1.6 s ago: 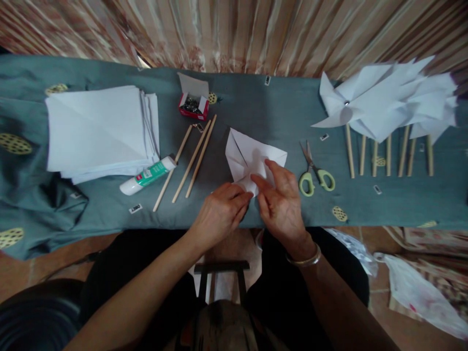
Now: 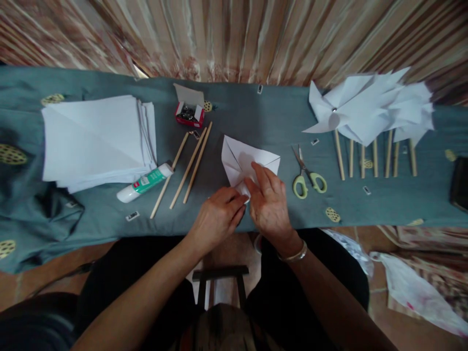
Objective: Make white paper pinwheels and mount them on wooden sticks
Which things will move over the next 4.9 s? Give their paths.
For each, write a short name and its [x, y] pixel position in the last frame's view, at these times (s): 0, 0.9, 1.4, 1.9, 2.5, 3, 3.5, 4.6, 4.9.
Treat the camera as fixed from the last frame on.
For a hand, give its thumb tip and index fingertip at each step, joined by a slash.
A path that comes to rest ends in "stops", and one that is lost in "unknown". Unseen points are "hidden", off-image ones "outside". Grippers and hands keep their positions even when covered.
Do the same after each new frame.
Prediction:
left hand: [243, 206]/[248, 201] [242, 206]/[247, 202] [243, 208]/[249, 197] [226, 197]/[236, 184] [256, 223]/[257, 209] [242, 213]/[244, 209] [227, 210]/[232, 204] [247, 218]/[257, 205] [247, 217]/[255, 208]
right hand: [249, 193]/[241, 179] [249, 195]/[240, 179] [266, 161]/[266, 142] [270, 165]/[268, 154] [279, 171]/[279, 165] [281, 185]/[268, 180] [275, 202]/[260, 190] [259, 197]/[259, 181] [257, 192]/[255, 179]

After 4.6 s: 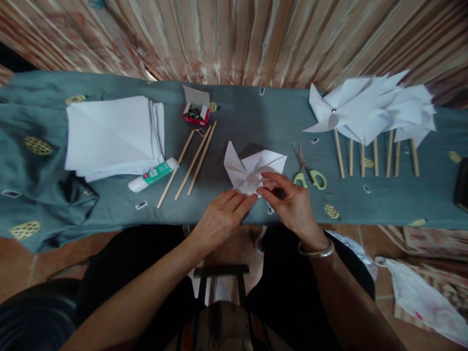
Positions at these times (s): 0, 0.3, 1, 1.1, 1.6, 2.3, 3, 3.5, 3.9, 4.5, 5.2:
white paper pinwheel: [250, 174] [249, 173] [249, 173] [249, 173] [248, 172] [248, 172] [248, 171] [248, 171] [249, 172] [249, 176] [246, 186]
left hand: [246, 210]/[256, 197] [246, 209]/[255, 201] [245, 206]/[251, 199] [245, 206]/[251, 199] [245, 206]/[251, 199] [245, 205]/[250, 199] [246, 205]/[251, 200] [246, 204]/[250, 200] [246, 204]/[251, 199] [238, 204]/[246, 193] [243, 209]/[244, 194]
right hand: [259, 190]/[259, 176] [256, 186]/[255, 173] [257, 188]/[247, 184] [258, 188]/[248, 185] [255, 189]/[245, 184] [255, 188]/[243, 179] [253, 195]/[243, 176] [253, 194]/[243, 177] [267, 187]/[255, 169] [275, 160]/[274, 146] [277, 191]/[277, 183]

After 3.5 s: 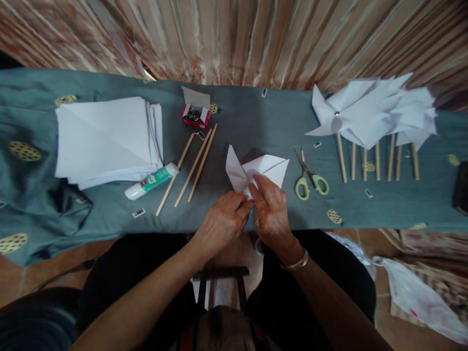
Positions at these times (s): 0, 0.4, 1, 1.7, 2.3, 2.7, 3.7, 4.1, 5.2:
white paper pinwheel: [250, 175] [252, 177] [251, 181] [249, 192] [246, 193] [246, 192] [242, 190] stops
left hand: [249, 210]/[252, 206] [249, 211]/[253, 204] [241, 210]/[249, 199] [246, 217]/[247, 201] [251, 226]/[252, 216] [249, 227]/[255, 218] [245, 228]/[250, 221] [246, 228]/[251, 219] [247, 228]/[252, 217]
right hand: [255, 200]/[246, 182] [271, 193]/[258, 174] [279, 165]/[277, 150] [280, 196]/[279, 188] [287, 212]/[277, 205] [285, 213]/[273, 204] [255, 203]/[251, 201] [253, 202]/[247, 201] [253, 203]/[246, 200]

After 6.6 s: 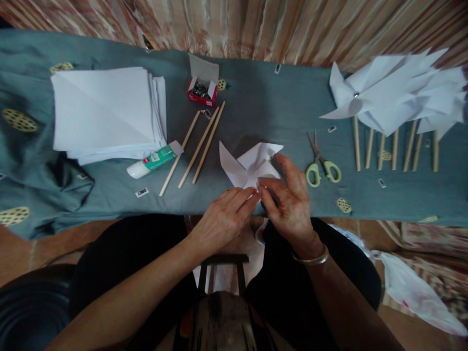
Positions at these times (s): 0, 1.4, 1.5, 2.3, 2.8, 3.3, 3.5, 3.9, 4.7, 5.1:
left hand: [251, 209]/[261, 197] [251, 209]/[257, 199] [252, 210]/[258, 199] [253, 209]/[257, 199] [253, 208]/[256, 200] [254, 208]/[254, 201] [254, 208]/[255, 201] [248, 204]/[250, 195] [224, 191]/[228, 192] [228, 188]/[234, 181]
right hand: [262, 189]/[259, 183] [260, 188]/[256, 181] [260, 188]/[255, 181] [259, 188]/[250, 178] [255, 189]/[248, 178] [255, 188]/[249, 174] [255, 188]/[249, 175] [253, 192]/[245, 176] [264, 193]/[244, 180] [261, 194]/[243, 180]

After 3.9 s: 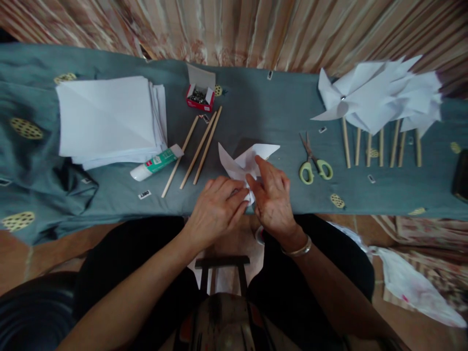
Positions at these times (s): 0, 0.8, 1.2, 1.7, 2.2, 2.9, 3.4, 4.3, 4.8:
white paper pinwheel: [247, 171] [243, 175] [245, 176] [246, 175] [240, 178] [238, 177] [239, 178] [243, 175] [250, 186]
left hand: [247, 202]/[248, 193] [223, 191]/[228, 191] [227, 187]/[233, 181] [234, 185]/[211, 155] [246, 187]/[240, 169] [247, 189]/[238, 173] [249, 191]/[242, 175] [246, 184]/[239, 169] [257, 201]/[242, 179]
right hand: [251, 190]/[243, 175] [261, 192]/[242, 180] [259, 193]/[241, 179] [264, 188]/[247, 176] [256, 195]/[240, 177] [245, 210]/[237, 179] [244, 217]/[239, 183] [272, 191]/[302, 144] [250, 198]/[265, 158]

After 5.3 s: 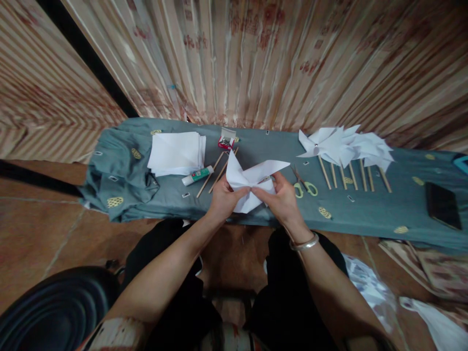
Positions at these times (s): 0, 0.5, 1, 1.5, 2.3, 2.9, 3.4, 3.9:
white paper pinwheel: [251, 184] [189, 147] [150, 139] [146, 138] [155, 138] [159, 139] [168, 139] [168, 139]
left hand: [254, 188]/[246, 177] [196, 151]/[188, 143] [160, 146]/[151, 140] [153, 142]/[145, 136] [157, 142]/[152, 135] [162, 141]/[156, 135] [172, 143]/[164, 136] [174, 143]/[166, 137]
right hand: [251, 188]/[259, 173] [260, 180]/[261, 177] [232, 177]/[231, 178] [229, 139]/[225, 140] [226, 141]/[225, 141] [228, 138]/[226, 143] [229, 136]/[227, 138] [230, 143]/[227, 142]

